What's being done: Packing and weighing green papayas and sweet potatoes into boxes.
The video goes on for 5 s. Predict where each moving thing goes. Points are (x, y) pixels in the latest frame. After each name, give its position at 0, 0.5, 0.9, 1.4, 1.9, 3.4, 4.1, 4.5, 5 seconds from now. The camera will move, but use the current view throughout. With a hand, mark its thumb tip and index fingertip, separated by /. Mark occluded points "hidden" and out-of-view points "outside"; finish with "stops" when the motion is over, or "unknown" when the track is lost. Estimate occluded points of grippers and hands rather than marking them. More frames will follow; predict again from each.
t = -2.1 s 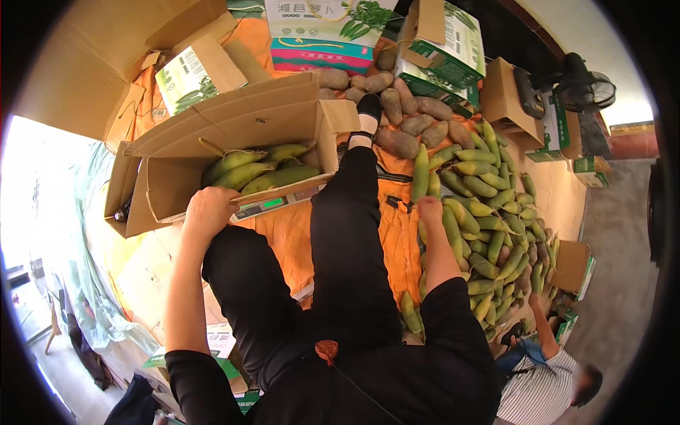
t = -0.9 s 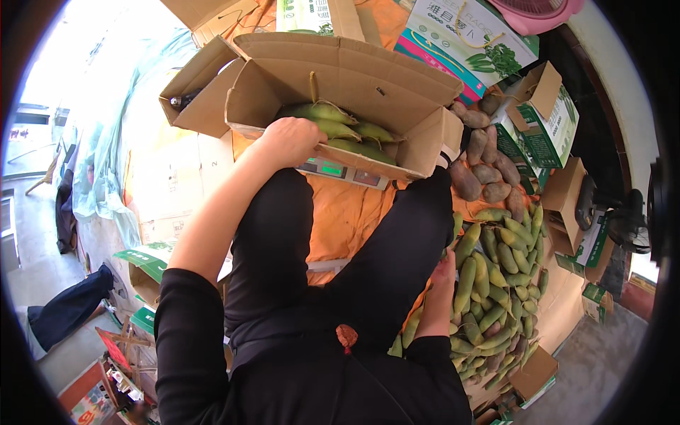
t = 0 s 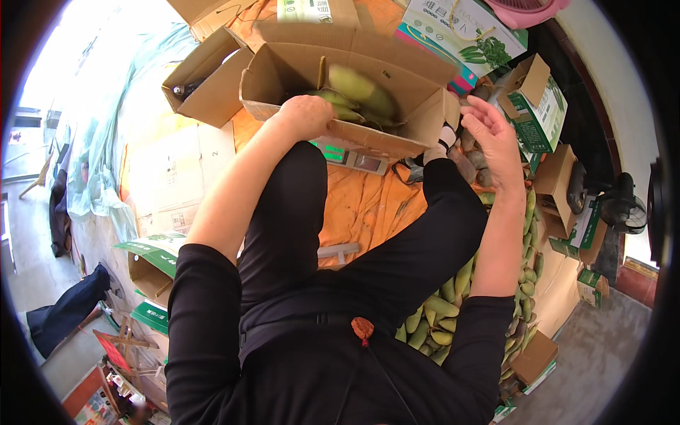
green and white cardboard produce box: (351, 93) (349, 93) (353, 92) (332, 91) (324, 88) (181, 235) (177, 236) (153, 228) (153, 228)
left hand: (321, 129)/(328, 123) (321, 133)/(326, 123) (321, 130)/(324, 123) (317, 127)/(318, 120) (296, 114)/(294, 104) (210, 260)/(202, 255) (198, 276)/(189, 271) (317, 163)/(323, 137) (345, 166)/(349, 152)
right hand: (467, 119)/(471, 100) (467, 222)/(467, 217) (418, 257)/(414, 253) (412, 257)/(409, 253) (417, 247)/(414, 246) (387, 238)/(385, 238) (412, 243)/(409, 243) (465, 184)/(464, 182) (508, 98)/(510, 90)

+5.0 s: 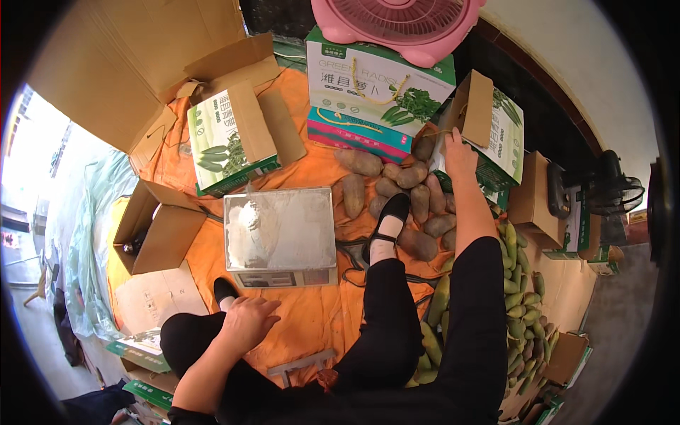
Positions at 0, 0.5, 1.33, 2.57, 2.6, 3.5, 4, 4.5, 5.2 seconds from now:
cardboard produce box with yellow handle: (487, 130) (493, 135) (496, 184) (284, 231) (287, 229) (267, 228) (275, 226) (275, 226) (272, 231)
green vegetable with long root: hidden hidden hidden hidden hidden hidden (440, 377) (430, 366) (423, 357)
left hand: (276, 320)/(277, 305) (283, 321)/(285, 306) (277, 315)/(279, 301) (199, 272)/(202, 250) (200, 272)/(202, 249) (231, 282)/(212, 255) unknown
right hand: (451, 149)/(452, 137) (483, 178)/(483, 179) (567, 197)/(563, 191) (344, 251)/(323, 232) (352, 248)/(334, 232) (373, 246)/(372, 227) (410, 349)/(410, 348) (423, 363)/(422, 368) (434, 360)/(428, 367)

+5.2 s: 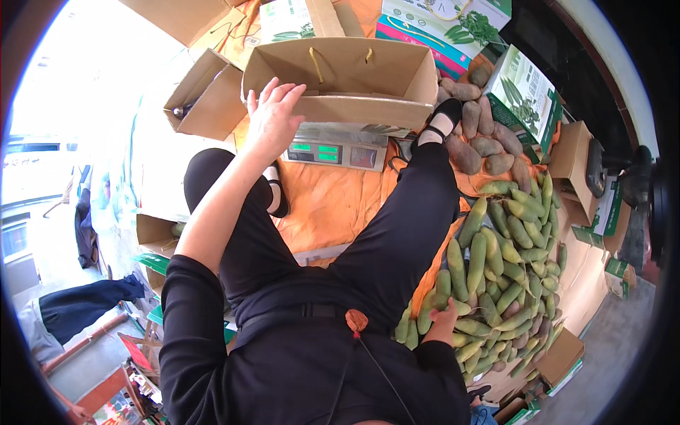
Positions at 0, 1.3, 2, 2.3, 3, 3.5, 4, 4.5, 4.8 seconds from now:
green vegetable with long root: (442, 290) (337, 81) hidden hidden hidden hidden (366, 120) hidden hidden
long green vegetable: (477, 260) (477, 260) (477, 260) (477, 260) (475, 261) (473, 258) (469, 257) (491, 167) (398, 85)
left hand: (297, 117)/(301, 87) (286, 114)/(296, 111) (278, 109)/(289, 106) (280, 110)/(288, 99) (270, 111)/(280, 99) (276, 113)/(285, 104) (281, 118)/(287, 114) stops
right hand: (452, 296)/(444, 303) (376, 100)/(367, 76) (411, 79)/(409, 56) (485, 228)/(493, 217) (460, 290)/(476, 289) (463, 284)/(483, 281) (455, 278)/(466, 277) (492, 211)/(498, 194) (431, 121)/(435, 97)

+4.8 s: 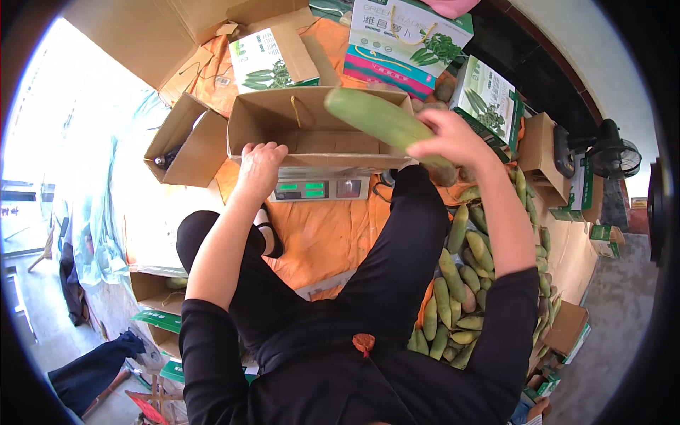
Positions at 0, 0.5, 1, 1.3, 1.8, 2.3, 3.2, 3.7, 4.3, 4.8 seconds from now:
long green vegetable: (382, 122) (311, 142) (345, 135) hidden hidden hidden hidden hidden hidden hidden
tapered green vegetable: (486, 319) (486, 319) (486, 319) (486, 319) (482, 321) (511, 307) (517, 178) (317, 141) hidden hidden
left hand: (272, 159)/(279, 158) (274, 157)/(282, 154) (266, 155)/(278, 138) (263, 153)/(269, 130) (261, 149)/(265, 135) (254, 160)/(255, 138) (250, 171)/(257, 151) (255, 167)/(261, 147) (249, 158)/(255, 138) (239, 149)/(244, 133)
right hand: (417, 153)/(417, 128) (316, 139)/(320, 115) (470, 205)/(471, 200) (415, 295)/(415, 297) (474, 316)/(482, 321) (493, 311)/(491, 309) (568, 192)/(568, 182) (360, 105)/(362, 98) (468, 242)/(466, 240) (456, 317)/(458, 315)

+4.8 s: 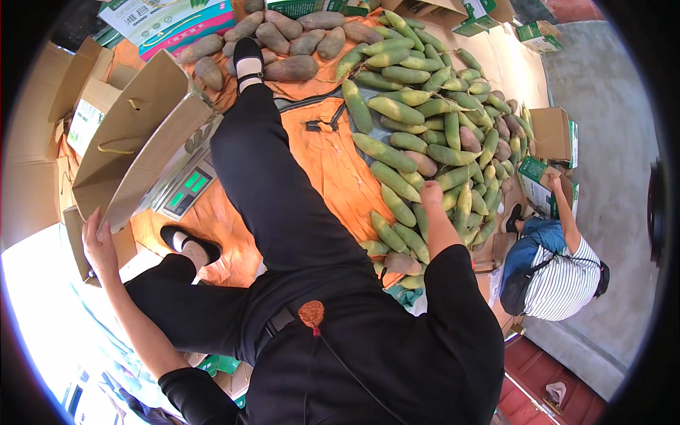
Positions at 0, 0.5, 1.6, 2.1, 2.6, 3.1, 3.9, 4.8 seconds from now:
cardboard produce box with yellow handle: (143, 143) (133, 151) (133, 153) (130, 157) (129, 155) (129, 156) (134, 148) (130, 157)
plump yellow-green vegetable: (455, 177) (447, 177) (379, 123) (66, 153) (113, 183) (116, 173) stops
long green vegetable: (385, 152) (385, 152) (385, 152) (385, 152) (385, 152) (385, 152) (385, 152) (364, 146)
left hand: (100, 230)/(94, 215) (119, 219)/(110, 205) (114, 230)/(109, 217) (116, 229)/(114, 222) (115, 225)/(111, 218) (109, 220)/(100, 207) stops
right hand: (420, 185)/(421, 182) (479, 176)/(485, 166) (421, 101)/(425, 124) (107, 11)/(130, 37) (116, 140)/(120, 136) (297, 58)/(294, 57) (361, 193)/(360, 194) (377, 163)/(381, 135)

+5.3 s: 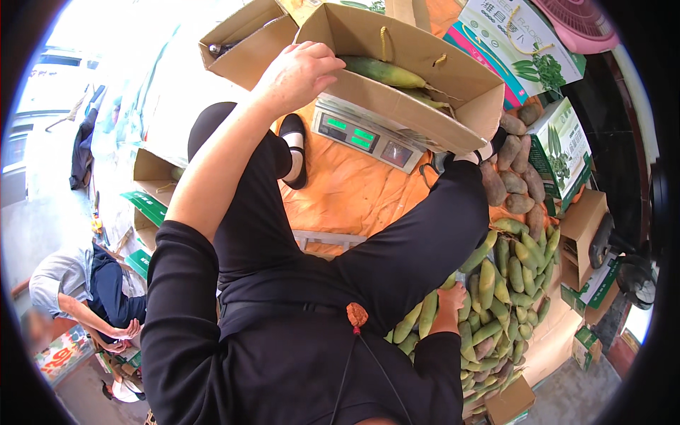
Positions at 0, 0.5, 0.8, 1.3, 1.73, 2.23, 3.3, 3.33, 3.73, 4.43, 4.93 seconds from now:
cardboard produce box with yellow handle: (399, 76) (397, 76) (396, 73) (394, 72) (398, 77) (397, 77) (399, 77) (400, 77) (401, 79) (412, 81) (419, 85)
long green vegetable: (448, 283) (477, 279) (538, 236) (494, 68) (401, 88) stops
left hand: (331, 77)/(340, 64) (332, 77)/(343, 64) (334, 80)/(343, 66) (340, 81)/(349, 67) (339, 75)/(347, 62) (341, 75)/(349, 61) (369, 87)/(377, 73) (371, 88)/(378, 74) (383, 100)/(393, 84) (373, 102)/(392, 84) (365, 96)/(385, 79)
right hand: (439, 292)/(458, 284) (469, 277)/(488, 276) (532, 239)/(554, 234) (474, 84)/(498, 58) (497, 117)/(513, 96) (499, 143)/(505, 133) (499, 150)/(500, 145) (498, 150)/(500, 145) (496, 149)/(497, 145) (525, 204)/(526, 200) (414, 285)/(415, 287)

